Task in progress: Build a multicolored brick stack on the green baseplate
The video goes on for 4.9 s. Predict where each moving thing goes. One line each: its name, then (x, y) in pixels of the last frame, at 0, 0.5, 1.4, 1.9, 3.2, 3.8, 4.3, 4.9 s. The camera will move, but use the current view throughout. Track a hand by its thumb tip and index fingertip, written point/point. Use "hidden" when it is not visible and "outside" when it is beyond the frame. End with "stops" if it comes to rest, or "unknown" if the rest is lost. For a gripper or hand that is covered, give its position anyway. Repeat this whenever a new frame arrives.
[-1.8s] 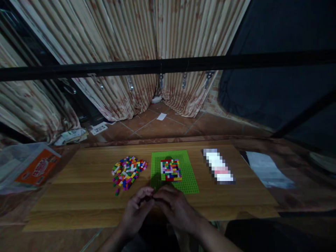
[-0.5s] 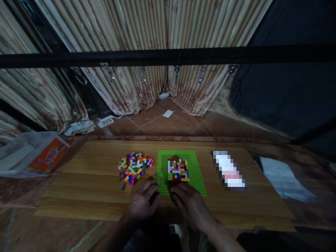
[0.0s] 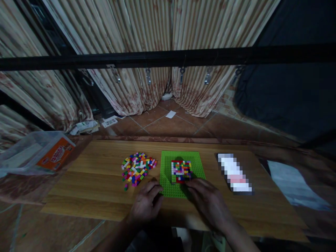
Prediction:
right hand: (191, 189)/(184, 186) (196, 183)/(190, 180) (197, 179)/(194, 174) (194, 178)/(195, 180) (190, 175)/(191, 175) (187, 175)/(190, 172) (193, 179)/(191, 173) (193, 180)/(191, 172)

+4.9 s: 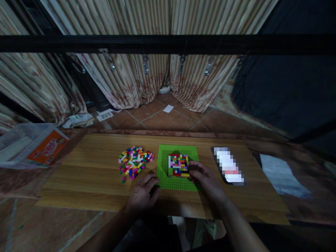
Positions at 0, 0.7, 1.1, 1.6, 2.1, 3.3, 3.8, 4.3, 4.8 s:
left hand: (158, 188)/(161, 183) (158, 188)/(161, 184) (158, 188)/(161, 184) (158, 188)/(161, 183) (157, 188)/(161, 184) (158, 188)/(161, 184) (158, 188)/(161, 184) (142, 179)/(144, 175) (139, 174)/(140, 171)
right hand: (189, 172)/(188, 165) (188, 168)/(187, 161) (187, 166)/(186, 163) (186, 166)/(186, 164) (186, 167)/(186, 164) (179, 168)/(186, 161) (179, 168)/(186, 160) unknown

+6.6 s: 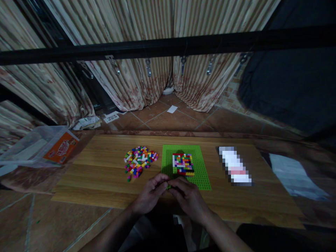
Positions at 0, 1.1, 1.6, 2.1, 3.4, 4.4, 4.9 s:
small lime green brick: (169, 187) (179, 172) (180, 172) (180, 171) (181, 170) stops
left hand: (169, 184)/(169, 183) (171, 189)/(172, 185) (171, 188)/(172, 185) (172, 196)/(173, 176) (176, 191)/(178, 171) (175, 187)/(179, 172) (171, 182)/(171, 167)
right hand: (171, 190)/(165, 186) (183, 174)/(181, 173) (183, 173)/(182, 173) (183, 173)/(182, 173) (184, 173)/(182, 173) (183, 172)/(181, 171) (185, 171)/(183, 169)

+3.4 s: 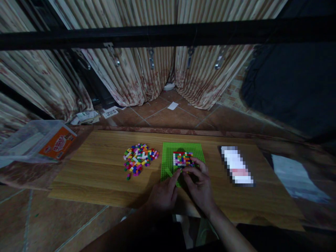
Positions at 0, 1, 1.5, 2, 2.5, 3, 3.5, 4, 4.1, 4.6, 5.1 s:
left hand: (176, 190)/(179, 170) (175, 186)/(180, 171) (172, 181)/(172, 166) stops
right hand: (185, 173)/(183, 172) (184, 172)/(183, 170) (186, 171)/(184, 168) (185, 171)/(184, 168) (186, 171)/(183, 169) (183, 171)/(183, 169) (184, 170)/(183, 169) (182, 179)/(177, 172) (182, 179)/(177, 173) (180, 177)/(177, 173) (179, 177)/(179, 165)

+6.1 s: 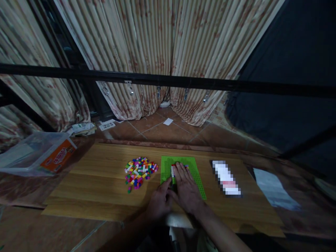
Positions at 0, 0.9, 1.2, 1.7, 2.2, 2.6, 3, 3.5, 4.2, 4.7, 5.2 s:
left hand: (170, 196)/(171, 178) (168, 193)/(170, 178) (168, 193)/(171, 178) (168, 194)/(173, 179) (169, 195)/(174, 180) (169, 194)/(174, 180) (168, 198)/(173, 184) (152, 202)/(158, 197) (151, 199)/(156, 199) (154, 202)/(160, 199) (154, 202)/(158, 201)
right hand: (170, 187)/(173, 167) (170, 186)/(173, 166) (170, 186)/(174, 166) (170, 186)/(175, 168) (170, 186)/(176, 170) (171, 186)/(176, 170) (171, 187)/(176, 172) (174, 183)/(175, 172) (157, 173)/(153, 164) (153, 172)/(146, 168) (148, 166)/(139, 161)

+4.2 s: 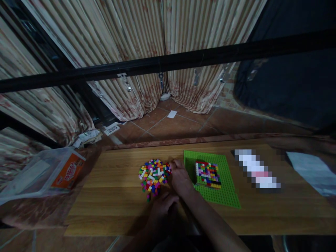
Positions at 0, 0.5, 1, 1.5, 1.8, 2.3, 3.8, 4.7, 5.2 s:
left hand: (174, 205)/(180, 205) (179, 209)/(185, 204) (179, 209)/(183, 208) (177, 209)/(183, 208) (178, 211)/(184, 211) (178, 208)/(180, 214) (175, 202)/(179, 199) stops
right hand: (175, 174)/(168, 166) (170, 175)/(162, 172) (163, 168)/(153, 164) (173, 172)/(164, 169) (178, 179)/(170, 175) (176, 184)/(170, 179) (181, 200)/(175, 198) (181, 200)/(176, 201) (182, 201)/(176, 203)

